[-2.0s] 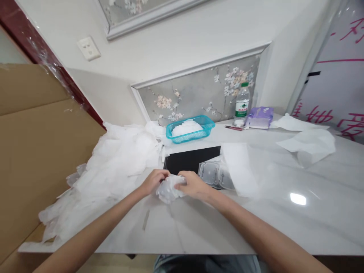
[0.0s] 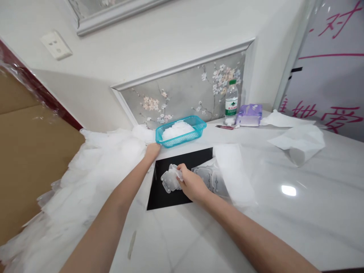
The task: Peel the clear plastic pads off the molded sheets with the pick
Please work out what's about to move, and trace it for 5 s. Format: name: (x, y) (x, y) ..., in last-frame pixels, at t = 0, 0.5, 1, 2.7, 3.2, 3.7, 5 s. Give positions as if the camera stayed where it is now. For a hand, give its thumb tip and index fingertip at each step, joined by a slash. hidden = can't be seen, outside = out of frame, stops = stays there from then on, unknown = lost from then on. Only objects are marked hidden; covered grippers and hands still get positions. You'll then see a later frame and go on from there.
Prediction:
bunch of clear plastic pads: (171, 178) (166, 175) (169, 184) (112, 179) hidden hidden hidden
left hand: (163, 150)/(161, 145) (156, 151)/(155, 157) (165, 157)/(166, 155) (113, 188)/(104, 173) outside outside (105, 203)/(102, 190)
right hand: (179, 179)/(177, 173) (176, 176)/(175, 158) (175, 179)/(176, 177) (178, 174)/(184, 174) (178, 186)/(185, 183) (178, 188)/(183, 186) (172, 186)/(178, 188)

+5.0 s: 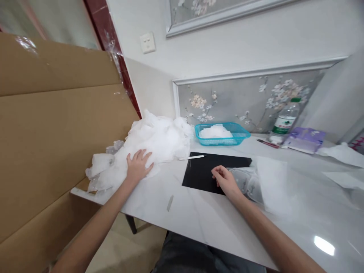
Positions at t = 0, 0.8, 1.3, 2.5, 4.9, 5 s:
translucent molded plastic sheet: (263, 184) (263, 184) (262, 179) (234, 171) hidden (210, 181)
left hand: (153, 161)/(152, 152) (183, 150)/(182, 142) (186, 156)/(189, 147) (207, 163)/(208, 166) unknown
right hand: (211, 168)/(213, 172) (213, 167)/(212, 171) (227, 163)/(227, 159) (231, 173)/(231, 156) unknown

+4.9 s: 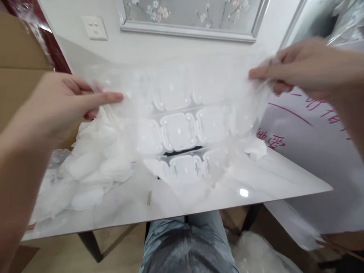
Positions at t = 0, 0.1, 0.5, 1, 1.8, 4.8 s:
translucent molded plastic sheet: hidden (187, 163) (193, 182) (191, 187) (193, 180) (193, 180)

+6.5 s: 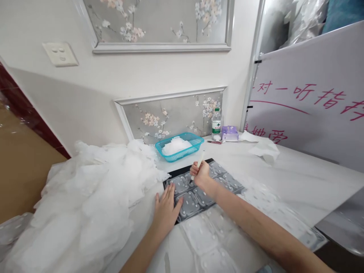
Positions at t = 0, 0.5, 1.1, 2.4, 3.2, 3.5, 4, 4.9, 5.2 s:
white pen-shaped pick: (184, 170) (184, 167) (178, 170) (175, 172) (181, 165) (181, 168) (178, 169) (183, 165) (189, 160)

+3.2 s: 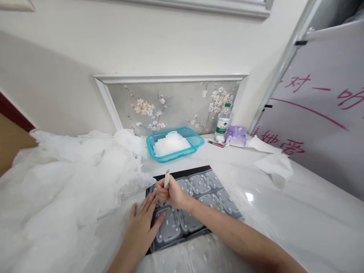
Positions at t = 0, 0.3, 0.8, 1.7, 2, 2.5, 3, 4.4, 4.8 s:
white pen-shaped pick: (167, 182) (166, 184) (162, 185) (169, 179) (180, 171) (181, 174) (194, 157) (201, 186) (203, 185)
left hand: (162, 212)/(161, 197) (164, 214)/(162, 198) (166, 215)/(163, 197) (165, 214)/(164, 196) (169, 215)/(166, 196) (169, 216)/(167, 197) (167, 215)/(152, 194) (193, 231)/(194, 205) (193, 231)/(192, 202)
right hand: (160, 172)/(165, 189) (157, 176)/(165, 191) (157, 181)/(165, 191) (163, 173)/(170, 187) (177, 164)/(181, 179) (183, 160)/(184, 183) (198, 144)/(194, 166) (191, 194)/(190, 192) (192, 198)/(192, 195)

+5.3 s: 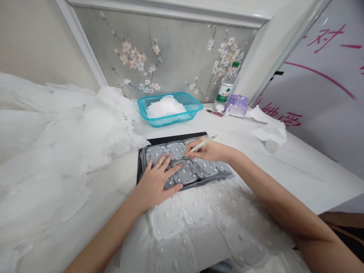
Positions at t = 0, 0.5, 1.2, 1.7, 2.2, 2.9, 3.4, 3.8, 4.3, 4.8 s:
white pen-shaped pick: (198, 146) (201, 142) (200, 144) (200, 143) (201, 143) (213, 135) (215, 140) (225, 138) (226, 137) (230, 135)
right hand: (187, 156)/(188, 159) (192, 152)/(192, 152) (190, 154)/(187, 154) (189, 153)/(187, 153) (188, 154)/(185, 154) (203, 146)/(201, 145) (205, 150)/(203, 148) (213, 149)/(211, 149) (212, 149)/(211, 147) (223, 144)/(221, 143)

